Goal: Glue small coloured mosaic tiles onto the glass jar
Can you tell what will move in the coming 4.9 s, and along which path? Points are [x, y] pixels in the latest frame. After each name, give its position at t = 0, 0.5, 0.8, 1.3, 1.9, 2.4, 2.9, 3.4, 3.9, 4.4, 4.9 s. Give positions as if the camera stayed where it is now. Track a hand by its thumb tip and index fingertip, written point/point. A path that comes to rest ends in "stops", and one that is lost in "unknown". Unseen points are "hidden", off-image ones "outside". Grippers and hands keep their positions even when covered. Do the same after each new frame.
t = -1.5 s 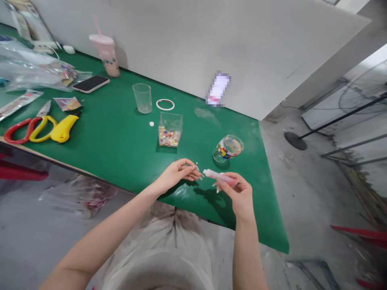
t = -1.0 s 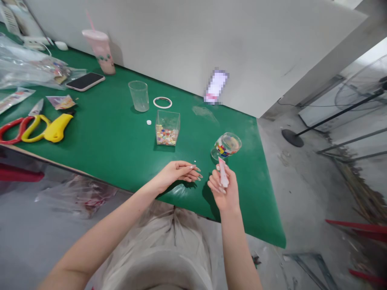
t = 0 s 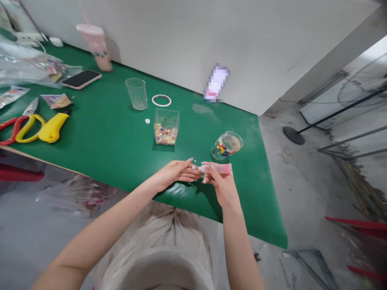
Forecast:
pink glue tube: [218, 168] [217, 168] [216, 169] [215, 169] [215, 169] [213, 169] [212, 170] [210, 172] stops
left hand: [195, 160]/[199, 171] [189, 159]/[201, 170] [189, 161]/[201, 173] [189, 161]/[201, 173] [190, 163]/[201, 173] [193, 169]/[200, 171] [196, 168]/[199, 171] stops
right hand: [209, 164]/[204, 164] [206, 164]/[207, 166] [205, 165]/[206, 167] [204, 165]/[205, 168] [204, 165]/[205, 169] [202, 165]/[202, 168] [201, 166]/[201, 169] [200, 168]/[199, 170] stops

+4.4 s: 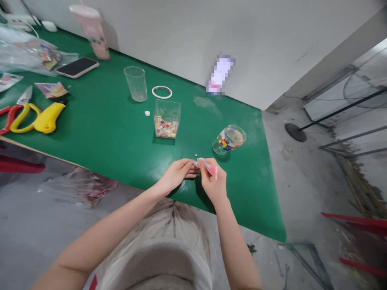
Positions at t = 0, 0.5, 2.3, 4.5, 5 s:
glass jar with coloured mosaic tiles: [229, 139] [229, 139] [228, 141] [218, 153] [218, 152]
left hand: [198, 162]/[200, 167] [197, 162]/[200, 166] [183, 156]/[195, 158] unknown
right hand: [201, 164]/[196, 164] [202, 165]/[198, 164] [217, 151]/[221, 140] [222, 155]/[228, 136] [223, 155]/[230, 136]

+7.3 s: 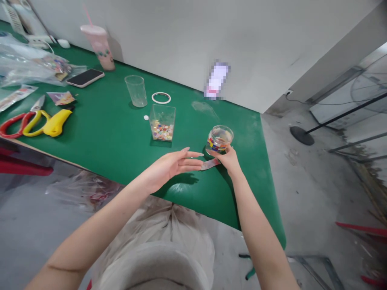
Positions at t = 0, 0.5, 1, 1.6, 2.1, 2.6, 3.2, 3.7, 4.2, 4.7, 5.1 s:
small pale mosaic tile: hidden hidden hidden hidden hidden hidden hidden [170, 114] [184, 160] hidden hidden
left hand: [188, 147]/[201, 154] [164, 123]/[168, 126] [169, 137]/[166, 135] [167, 140]/[166, 137] [167, 138]/[165, 136] [164, 137]/[165, 140] [159, 135]/[165, 137] [167, 116]/[178, 116] [179, 155]/[191, 161] [190, 160]/[185, 156] [191, 162]/[189, 164]

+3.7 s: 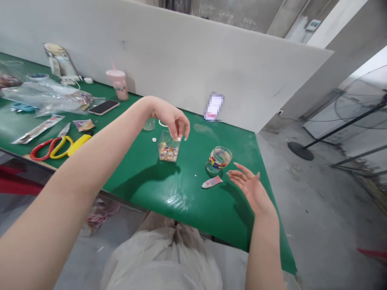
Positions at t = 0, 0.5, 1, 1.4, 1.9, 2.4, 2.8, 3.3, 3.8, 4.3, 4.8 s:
small pale mosaic tile: [179, 139] [189, 177] hidden hidden hidden [197, 175] hidden hidden hidden hidden [209, 171]
left hand: [177, 141]/[185, 140] [186, 173]/[197, 178] [195, 177]/[190, 174] [196, 179]/[194, 181] [198, 179]/[193, 182] [183, 161]/[182, 168] [182, 159]/[183, 160] [206, 173]/[212, 171] [212, 178]/[210, 176] [205, 175]/[208, 172] [200, 183]/[209, 175]
right hand: [250, 169]/[232, 164] [193, 169]/[187, 163] [195, 165]/[193, 168] [201, 168]/[196, 171] [205, 167]/[188, 164] [198, 160]/[189, 161] [197, 151]/[189, 152] [226, 158]/[192, 142] [227, 159]/[195, 142] [227, 157]/[195, 143] [225, 155]/[196, 144]

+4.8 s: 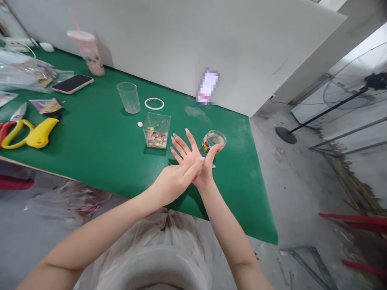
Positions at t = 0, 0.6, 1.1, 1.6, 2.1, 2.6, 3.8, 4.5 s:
small pale mosaic tile: [202, 159] [202, 159] hidden hidden hidden hidden hidden [190, 144]
left hand: [191, 172]/[202, 163] [193, 169]/[202, 163] [193, 172]/[201, 164] [193, 172]/[200, 166] [194, 170]/[202, 165] [181, 160]/[187, 156] [188, 151]/[193, 157] [186, 154]/[192, 153]
right hand: [219, 141]/[187, 129] [217, 142]/[188, 131] [217, 142]/[191, 133] [217, 144]/[193, 137] [220, 145]/[196, 137] [220, 143]/[193, 132] unknown

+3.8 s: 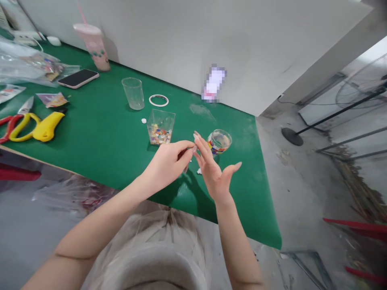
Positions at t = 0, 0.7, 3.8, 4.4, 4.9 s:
left hand: [193, 150]/[197, 156] [192, 153]/[197, 152] [193, 161]/[199, 159] [198, 160]/[200, 158] [198, 161]/[200, 159]

